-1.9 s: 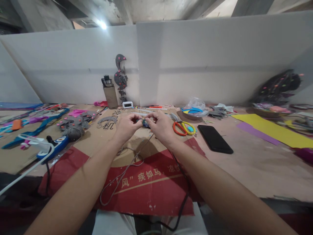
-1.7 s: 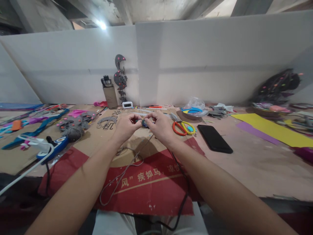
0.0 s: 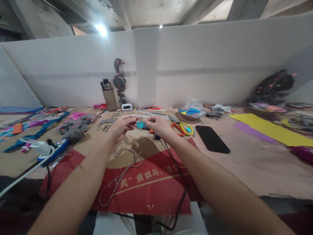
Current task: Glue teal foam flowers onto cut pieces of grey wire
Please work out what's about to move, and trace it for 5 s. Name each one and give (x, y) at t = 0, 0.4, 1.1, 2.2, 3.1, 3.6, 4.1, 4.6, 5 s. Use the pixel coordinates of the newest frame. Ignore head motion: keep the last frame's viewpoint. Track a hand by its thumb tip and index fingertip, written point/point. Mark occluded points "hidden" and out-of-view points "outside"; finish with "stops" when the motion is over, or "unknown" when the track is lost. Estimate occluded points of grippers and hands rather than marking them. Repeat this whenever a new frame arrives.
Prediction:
teal foam flower: (140, 125) (140, 125) (141, 127) (141, 126) (103, 111) (108, 109) (126, 112) stops
grey wire strand: (127, 168) (127, 167) (127, 168) (127, 168) (139, 150) (126, 168) (126, 163) stops
blue hot glue gun: (154, 133) (154, 133) (154, 133) (154, 133) (154, 133) (154, 133) (150, 121) (146, 109) (142, 113)
left hand: (136, 120)/(137, 121) (135, 117)/(136, 123) (142, 127)/(141, 127) (140, 126)/(140, 127) (102, 108)/(99, 109) (106, 107)/(104, 108) (124, 110)/(123, 110) stops
right hand: (146, 124)/(146, 125) (145, 124)/(146, 126) (143, 125)/(143, 127) (142, 124)/(141, 120) (137, 124)/(136, 126) (146, 119)/(147, 129) unknown

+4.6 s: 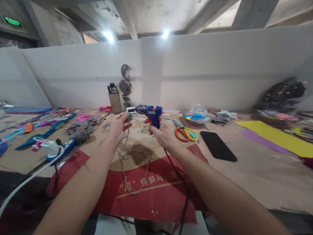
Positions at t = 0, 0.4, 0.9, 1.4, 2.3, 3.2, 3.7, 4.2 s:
teal foam flower: (130, 116) (131, 117) (131, 118) (131, 117) (130, 116) (129, 116) (140, 120) (145, 123)
blue hot glue gun: (152, 114) (148, 117) (148, 118) (147, 118) (147, 117) (150, 116) (156, 128) hidden
left hand: (129, 113)/(128, 114) (131, 114)/(130, 115) (131, 114)/(130, 116) (131, 114)/(130, 116) (130, 114)/(129, 115) (129, 114)/(127, 114) (139, 120)/(139, 120) (144, 125)/(145, 123)
right hand: (152, 126)/(148, 119) (149, 127)/(146, 122) (149, 127)/(146, 123) (149, 128)/(146, 124) (148, 128)/(146, 123) (150, 126)/(148, 122) (157, 132)/(162, 130) (146, 124)/(150, 122)

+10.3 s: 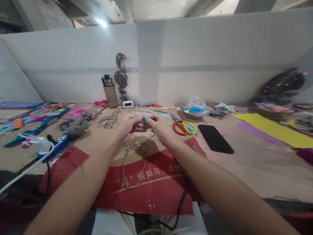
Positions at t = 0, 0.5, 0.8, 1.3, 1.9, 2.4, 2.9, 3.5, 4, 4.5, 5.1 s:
teal foam flower: (144, 121) (142, 123) (142, 123) (144, 123) (114, 107) (117, 105) (128, 109) stops
grey wire strand: (134, 159) (133, 159) (133, 159) (134, 159) (141, 153) (128, 161) stops
blue hot glue gun: hidden hidden hidden hidden hidden (153, 126) (150, 119) (147, 109) stops
left hand: (144, 118)/(145, 119) (144, 118)/(143, 121) (144, 118)/(142, 122) (146, 119)/(144, 121) (113, 105)/(111, 106) (113, 105)/(113, 105) (125, 108)/(126, 108) (122, 107)/(123, 107) (126, 107)/(125, 107) stops
right hand: (147, 120)/(149, 122) (143, 120)/(145, 122) (144, 120)/(145, 123) (146, 119)/(148, 123) (141, 119)/(138, 123) (152, 114)/(152, 121) unknown

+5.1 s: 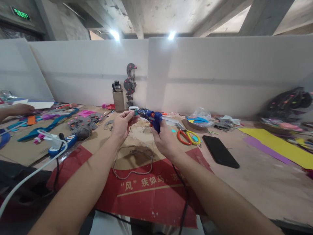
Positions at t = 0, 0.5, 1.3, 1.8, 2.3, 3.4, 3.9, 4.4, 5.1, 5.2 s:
teal foam flower: (136, 112) (137, 113) (137, 113) (138, 113) (138, 115) (138, 116) (138, 116) (138, 115) (149, 119) (150, 120)
grey wire strand: (133, 166) (133, 166) (133, 166) (133, 166) (133, 166) (133, 166) (134, 166) (133, 167) (138, 162) (139, 162)
blue hot glue gun: (153, 117) (154, 117) (154, 117) (159, 114) (158, 115) (154, 118) (154, 118) hidden hidden hidden
left hand: (135, 112)/(134, 112) (135, 112)/(134, 112) (135, 112)/(134, 112) (135, 112)/(135, 113) (134, 115)/(134, 115) (136, 114)/(136, 114) (137, 114)/(136, 114) (135, 113)/(135, 114) (147, 120)/(148, 120) (148, 121)/(150, 121)

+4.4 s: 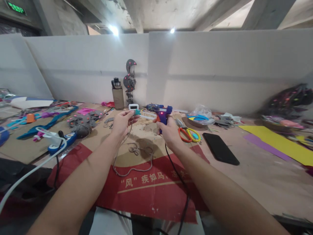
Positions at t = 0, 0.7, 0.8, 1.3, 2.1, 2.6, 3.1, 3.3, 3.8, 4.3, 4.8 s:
teal foam flower: (137, 112) (149, 117) (150, 117) (150, 117) (152, 118) (152, 120) (152, 122) (152, 122) (149, 124) stops
grey wire strand: (133, 164) (138, 160) stops
left hand: (135, 111)/(134, 111) (147, 118)/(148, 117) (148, 118)/(150, 118) (149, 117)/(149, 118) (150, 119)/(150, 119) (150, 119)/(150, 120) (151, 118)/(151, 118) (152, 120)/(151, 120) stops

